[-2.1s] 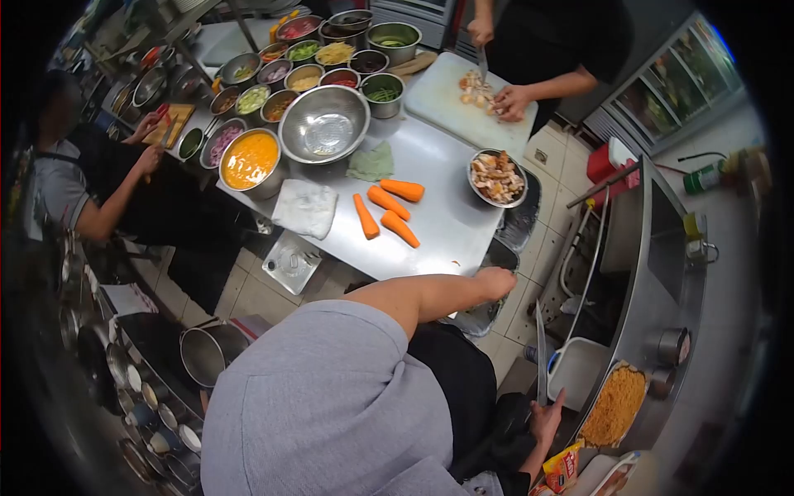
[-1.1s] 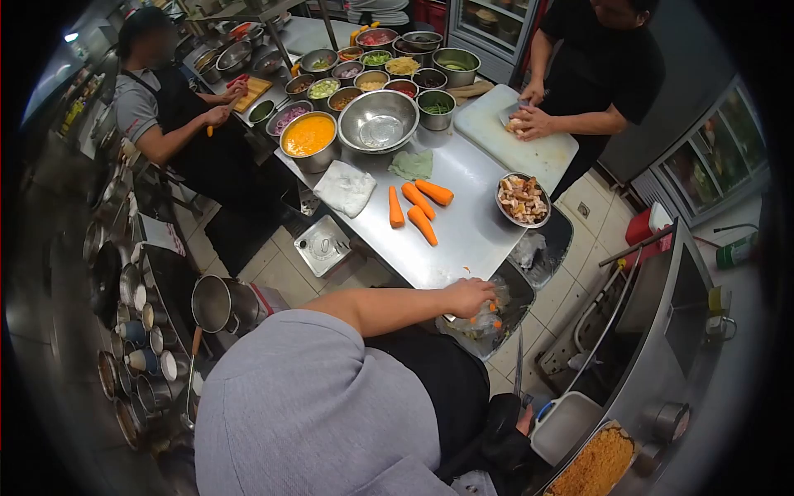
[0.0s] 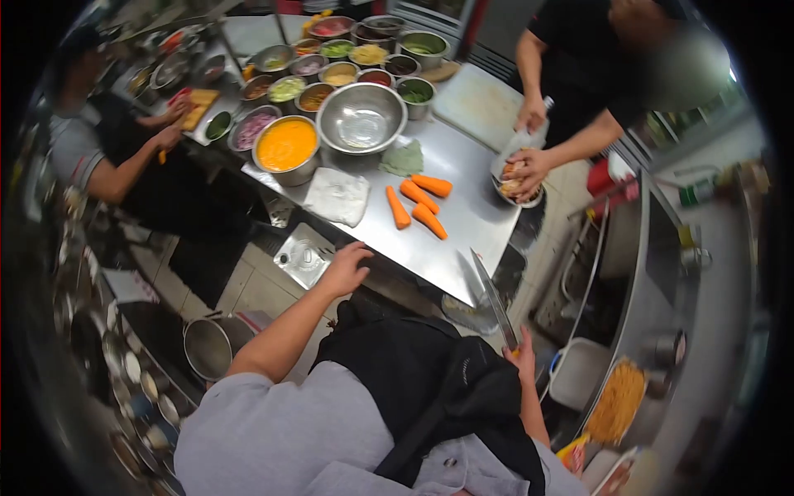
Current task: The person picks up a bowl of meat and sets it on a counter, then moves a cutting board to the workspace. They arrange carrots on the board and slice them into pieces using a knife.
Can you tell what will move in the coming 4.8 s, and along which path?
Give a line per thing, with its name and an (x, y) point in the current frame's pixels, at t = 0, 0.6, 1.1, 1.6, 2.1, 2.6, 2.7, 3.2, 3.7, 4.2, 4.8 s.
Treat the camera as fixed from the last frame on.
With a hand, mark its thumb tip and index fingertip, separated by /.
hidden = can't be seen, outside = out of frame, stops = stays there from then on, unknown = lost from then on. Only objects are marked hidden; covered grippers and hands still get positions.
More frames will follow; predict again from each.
chef's knife with yellow handle: (498, 308) (480, 291) (470, 213) (455, 181) (450, 181) (451, 183) (451, 183) (452, 181) (456, 183) (456, 186) (466, 194)
left hand: (366, 268)/(370, 253) (337, 268)/(343, 254) (396, 222)/(396, 192) (407, 203)/(401, 174) stops
right hand: (505, 348)/(525, 325) (481, 336)/(505, 320) (477, 252)/(492, 227) (466, 213)/(471, 195) (466, 221)/(472, 206) (465, 223)/(472, 208) (466, 223)/(472, 207) (466, 217)/(471, 204) (466, 216)/(472, 202) (466, 212)/(471, 200) (474, 220)/(469, 211)

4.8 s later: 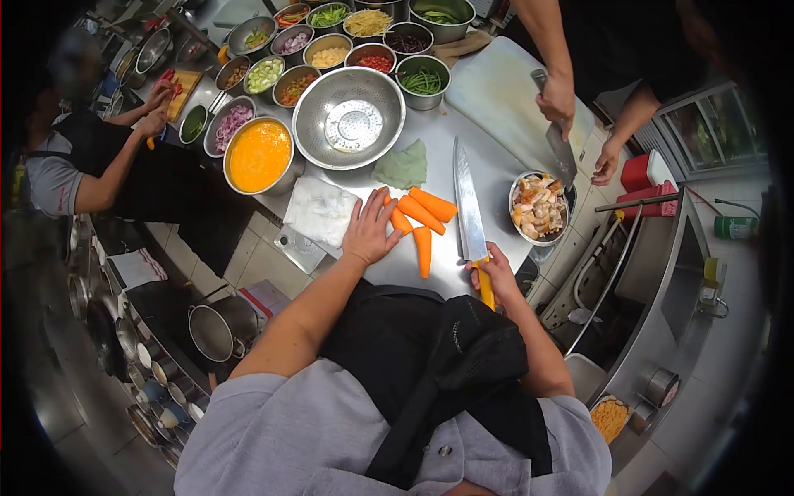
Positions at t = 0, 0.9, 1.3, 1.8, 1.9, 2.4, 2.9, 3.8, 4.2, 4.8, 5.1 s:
left hand: (400, 229)/(394, 196) (370, 283)/(372, 272) (330, 263)/(330, 259) (333, 288)/(333, 282) (330, 287)/(330, 282) (337, 266)/(339, 260) (336, 279)/(341, 275) (373, 258)/(378, 258) (337, 307)/(346, 307) (279, 416)/(281, 418) (292, 434)/(294, 446)
right hand: (478, 257)/(474, 241) (474, 248)/(479, 231) (473, 249)/(478, 234) (473, 250)/(478, 235) (472, 251)/(477, 233) (474, 259)/(486, 230) (489, 345)/(505, 331) (459, 391)/(467, 380) (461, 392)/(468, 380) (463, 396)/(470, 385) (470, 393)/(476, 380)

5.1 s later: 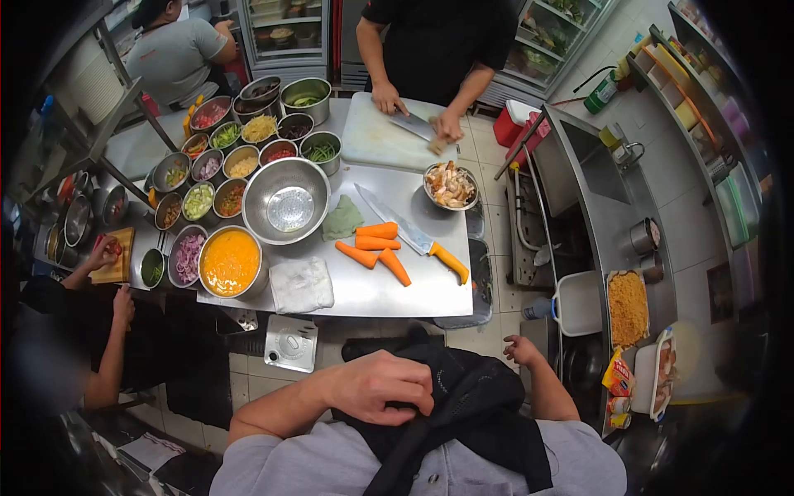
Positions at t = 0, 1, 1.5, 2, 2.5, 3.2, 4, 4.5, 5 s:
left hand: (412, 408)/(423, 408) (559, 383)/(567, 381) (479, 358)/(487, 341) (417, 334)/(428, 322) (425, 332)/(438, 323) (467, 331)/(478, 323) (476, 342)/(489, 331) (435, 347)/(452, 335) (376, 354)/(390, 345)
right hand: (508, 347)/(504, 337) (541, 344)/(536, 338) (527, 351)/(522, 344) (511, 363)/(507, 355) (508, 371)/(504, 364) (521, 367)/(516, 359) (527, 346)/(521, 339) (505, 314)/(499, 312) (442, 267)/(443, 240)

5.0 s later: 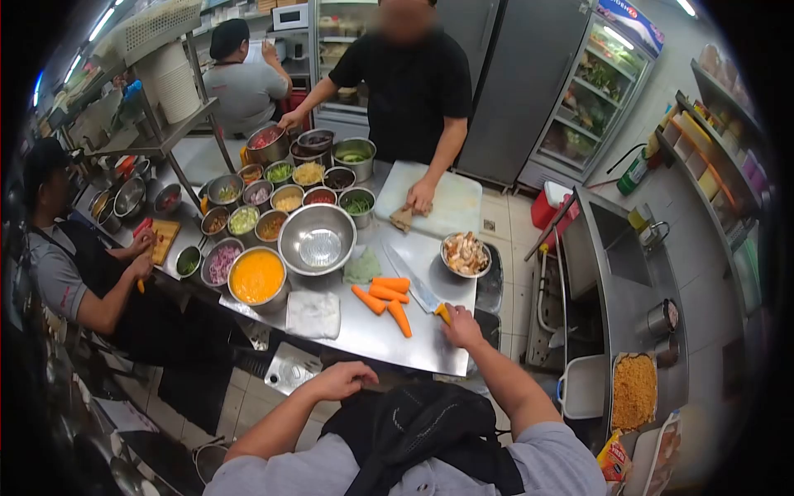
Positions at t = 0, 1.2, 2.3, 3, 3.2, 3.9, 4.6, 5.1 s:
chef's knife with yellow handle: (422, 291) (429, 324) stops
steel bowl of chopped meat: (465, 254) (465, 254) (467, 256) (557, 329) (555, 377) outside (602, 484) (622, 493)
left hand: (359, 382)/(374, 378) (372, 360)/(385, 357) (445, 252)/(443, 257) (536, 277)/(518, 280) (547, 319)/(522, 316) (605, 485)/(597, 481) (603, 464)/(596, 465) (661, 433)/(651, 435)
right hand: (443, 325)/(448, 301) (443, 361)/(450, 336) (489, 368)/(490, 348) (581, 392)/(603, 376) outside/(522, 485) outside outside outside

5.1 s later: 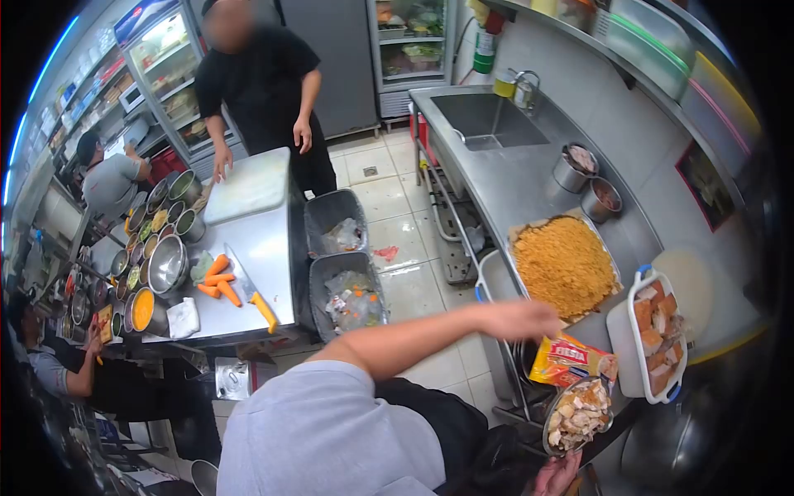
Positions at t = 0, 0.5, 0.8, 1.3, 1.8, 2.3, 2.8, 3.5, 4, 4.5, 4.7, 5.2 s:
chef's knife with yellow handle: (249, 290) (249, 290) (249, 290) (249, 290) (249, 290) (249, 290) (249, 290) (249, 290) (262, 259) (283, 267) (299, 283) (314, 273)
steel bowl of chopped meat: (578, 415) (637, 469) (623, 475) (610, 474) stops
white cutting board: (249, 185) (249, 185) (249, 185) (249, 185) (249, 185) (249, 185) (249, 185) (249, 185) (249, 185) (249, 185) (255, 191) (258, 204)
left hand: (554, 326)/(545, 330) (391, 357)/(401, 354) (394, 334)/(393, 333) (451, 359)/(447, 357) (399, 367)/(397, 367) (357, 389)/(357, 388) (258, 459)/(261, 457) (227, 372)/(229, 369) (206, 265)/(204, 252) (233, 174)/(230, 163) (247, 162)/(243, 152) (255, 163)/(251, 160)
right hand: (560, 454)/(567, 442) (620, 493)/(621, 495) (608, 494)/outside (602, 491)/(606, 490) (618, 458)/(620, 447) (568, 412)/(556, 402) (473, 420)/(462, 413) (261, 325)/(252, 313) (270, 283)/(264, 269) (280, 298)/(291, 274) (292, 312)/(304, 303) (301, 305)/(308, 307)

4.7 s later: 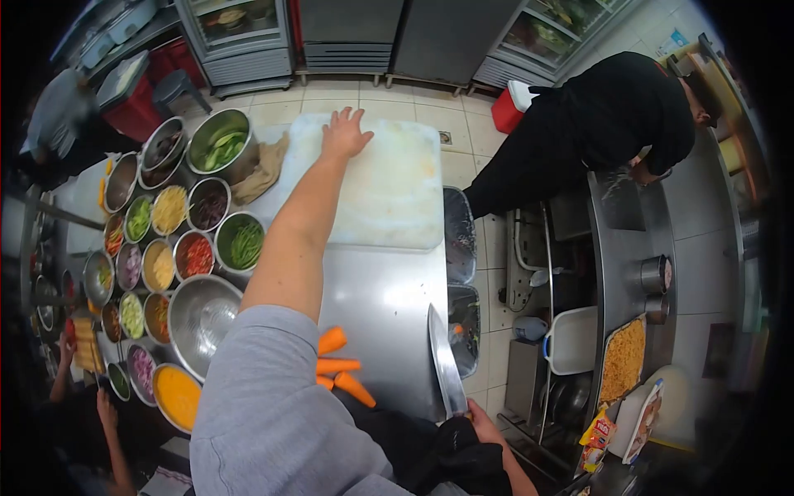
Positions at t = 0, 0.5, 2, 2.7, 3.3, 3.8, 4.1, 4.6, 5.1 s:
chef's knife with yellow handle: (448, 370) (471, 362) (448, 374) (454, 393) (470, 380) (472, 388) (481, 379) (473, 366) (473, 374)
white cutting board: (363, 181) (363, 205) (365, 275) stops
peeled carrot: (324, 382) (324, 382) (319, 411) (318, 397) (349, 313) (339, 315) stops
thick peeled carrot: (331, 340) (331, 340) (331, 340) (331, 340) (331, 340) (340, 346) (346, 351) (339, 350) (339, 350)
peeled carrot: (337, 366) (337, 366) (333, 392) (335, 392) (358, 297) stops
peeled carrot: (355, 389) (355, 389) (355, 389) (355, 389) (355, 389) (355, 389) (355, 389) (375, 406) (319, 271)
left hand: (370, 133)/(362, 108) (384, 140)/(370, 126) (320, 415)/(337, 398) (321, 400)/(321, 386) (353, 325)/(347, 295) (338, 391)/(343, 376) (340, 368)/(331, 345) (373, 418)/(381, 404) (323, 300)/(318, 272)
right hand: (451, 416)/(456, 397) (464, 410)/(474, 413) (462, 413)/(465, 409) (472, 431)/(469, 423) (474, 420)/(475, 413) (476, 424)/(477, 421) (481, 420)/(483, 417) (476, 411)/(483, 395) (474, 415)/(476, 407)

